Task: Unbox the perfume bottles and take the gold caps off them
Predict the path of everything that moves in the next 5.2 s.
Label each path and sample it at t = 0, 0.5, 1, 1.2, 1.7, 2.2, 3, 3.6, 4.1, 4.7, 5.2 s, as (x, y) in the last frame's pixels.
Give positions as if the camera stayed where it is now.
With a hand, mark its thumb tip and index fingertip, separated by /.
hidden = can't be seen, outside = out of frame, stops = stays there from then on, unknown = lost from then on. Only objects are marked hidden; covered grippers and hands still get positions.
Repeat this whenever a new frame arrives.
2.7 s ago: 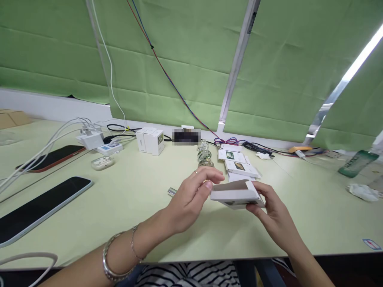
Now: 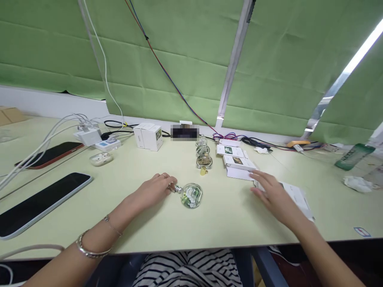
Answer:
round perfume bottle with green label: (191, 195) (204, 201) (222, 192) (218, 188) (223, 186) (198, 166) (207, 177) (210, 174) stops
metallic perfume cap: (175, 189) (174, 183) (205, 179) (205, 180) (206, 182) (207, 185) (207, 185) (207, 185) (207, 185) hidden hidden
white carton with light green flower picture: (154, 137) (154, 137) (154, 137) (154, 137) (154, 137) (154, 137) (154, 137) (154, 137) (155, 136) (182, 212) (207, 220)
left hand: (167, 191)/(176, 188) (173, 187)/(177, 185) (202, 188)/(208, 181) (213, 200)/(214, 182) (223, 195)/(217, 187) (197, 171)/(194, 167) (204, 187)/(199, 166) (204, 187)/(205, 167) (162, 136)/(160, 131) (175, 203)/(178, 188) (182, 203)/(190, 200)
right hand: (252, 189)/(248, 178) (203, 206)/(200, 185) (220, 198)/(223, 186) (219, 195)/(223, 188) (233, 175)/(229, 176) (229, 177)/(227, 175) (215, 189)/(218, 189) (217, 185)/(219, 185) (221, 182)/(222, 187) (183, 242)/(185, 191) (215, 244)/(206, 207)

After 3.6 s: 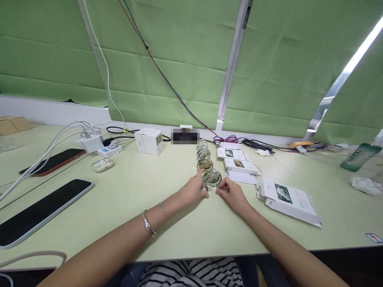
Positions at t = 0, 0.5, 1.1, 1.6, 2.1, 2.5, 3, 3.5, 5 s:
white carton with light green flower picture: (156, 143) (157, 141) (182, 220) (209, 228) (205, 222) (204, 219) (204, 225) (241, 217) (168, 192)
left hand: (206, 192)/(207, 172) (163, 142)/(161, 136) (175, 210)/(179, 194) (183, 209)/(192, 206) (175, 201)/(182, 196) (182, 229)/(187, 211) (184, 236)/(196, 229) (148, 210)/(160, 200) (169, 202)/(165, 184)
right hand: (219, 190)/(221, 190) (223, 187)/(224, 192) (184, 251)/(186, 197) (217, 253)/(208, 213) (214, 244)/(211, 207) (214, 240)/(213, 204) (215, 246)/(213, 207) (256, 233)/(251, 205) (198, 214)/(190, 202)

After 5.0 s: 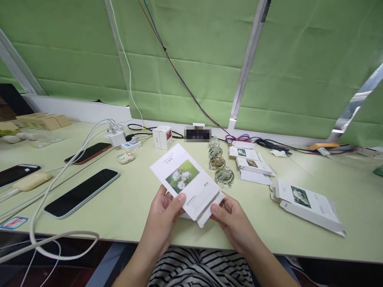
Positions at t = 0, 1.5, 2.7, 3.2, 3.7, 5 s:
white carton with light green flower picture: (187, 183) (152, 184) (152, 184) (143, 182) (140, 162) (149, 165)
white cardboard insert: hidden (193, 190) (187, 179) (147, 176) stops
round perfume bottle with green label: hidden (200, 205) (231, 207) (230, 207) (230, 208) (211, 201)
metallic perfume cap: hidden (198, 196) (244, 200) (242, 200) (242, 199) (207, 189)
left hand: (187, 191)/(181, 176) (195, 200)/(198, 188) (198, 192)/(195, 182) (152, 184)/(138, 177) (143, 176)/(145, 162) (207, 184)/(213, 180)
right hand: (213, 204)/(205, 194) (200, 212)/(195, 194) (232, 211)/(236, 199) (231, 212)/(234, 198) (231, 210)/(234, 198) (208, 207)/(205, 197)

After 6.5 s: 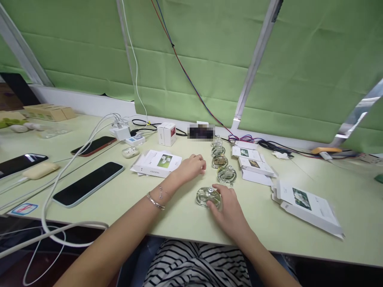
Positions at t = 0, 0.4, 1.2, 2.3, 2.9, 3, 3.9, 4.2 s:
round perfume bottle with green label: (208, 197) (214, 148) (197, 139) stops
metallic perfume cap: (202, 168) (195, 159) hidden hidden hidden hidden hidden hidden
white carton with red rose picture: (169, 134) (169, 134) (169, 134) (194, 178) (158, 164) (163, 158) (199, 196) (212, 204)
white carton with red rose picture: (162, 133) (162, 133) (162, 133) (195, 157) (159, 150) (164, 146) (181, 157) (181, 157)
left hand: (200, 171)/(202, 171) (194, 164)/(195, 163) unknown
right hand: (212, 201)/(210, 190) (215, 152)/(216, 145) (203, 138)/(202, 132) (221, 172)/(223, 155) (234, 182)/(233, 170) (232, 183)/(231, 170) (198, 221)/(199, 176) (213, 229)/(211, 183)

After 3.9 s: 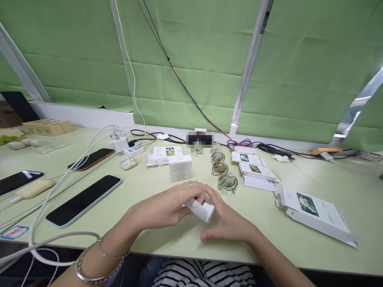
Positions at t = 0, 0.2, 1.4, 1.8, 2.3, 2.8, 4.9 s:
white carton with red rose picture: (200, 209) (215, 216) (248, 217) (239, 190) (236, 200) (233, 216) (197, 179)
round pink perfume bottle with gold cap: hidden (214, 208) (184, 215) stops
left hand: (191, 205)/(199, 209) (190, 209)/(194, 219) (174, 203)/(179, 191) (223, 216)/(232, 203) (219, 232)/(222, 244) (212, 223)/(221, 223) unknown
right hand: (200, 237)/(199, 186) (217, 244)/(213, 193) (255, 239)/(248, 195) (246, 188)/(233, 177) (249, 195)/(237, 183) (253, 225)/(241, 204) (218, 166)/(219, 171)

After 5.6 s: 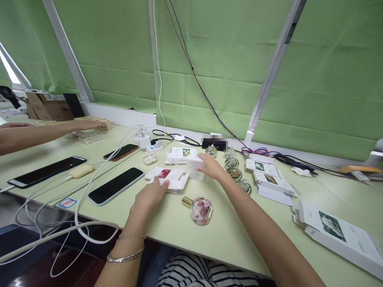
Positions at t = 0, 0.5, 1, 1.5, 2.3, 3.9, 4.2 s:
white carton with red rose picture: (169, 178) (178, 163) (176, 155) stops
white carton with red rose picture: (196, 167) (203, 171) (203, 171) (186, 180) (195, 189) (209, 219) (207, 223)
round pink perfume bottle with gold cap: (201, 210) (201, 210) (201, 210) (213, 211) (208, 159) stops
left hand: (166, 181)/(160, 180) (178, 171)/(175, 170) (202, 165)/(203, 154) (180, 179)/(187, 169) (187, 185)/(198, 182) (194, 218)/(203, 219) (200, 230)/(205, 224)
right hand: (198, 169)/(196, 157) (207, 172)/(205, 163) (209, 173)/(211, 161) (207, 215)/(207, 195) (197, 198)/(197, 174) (207, 246)/(212, 203) (207, 253)/(208, 208)

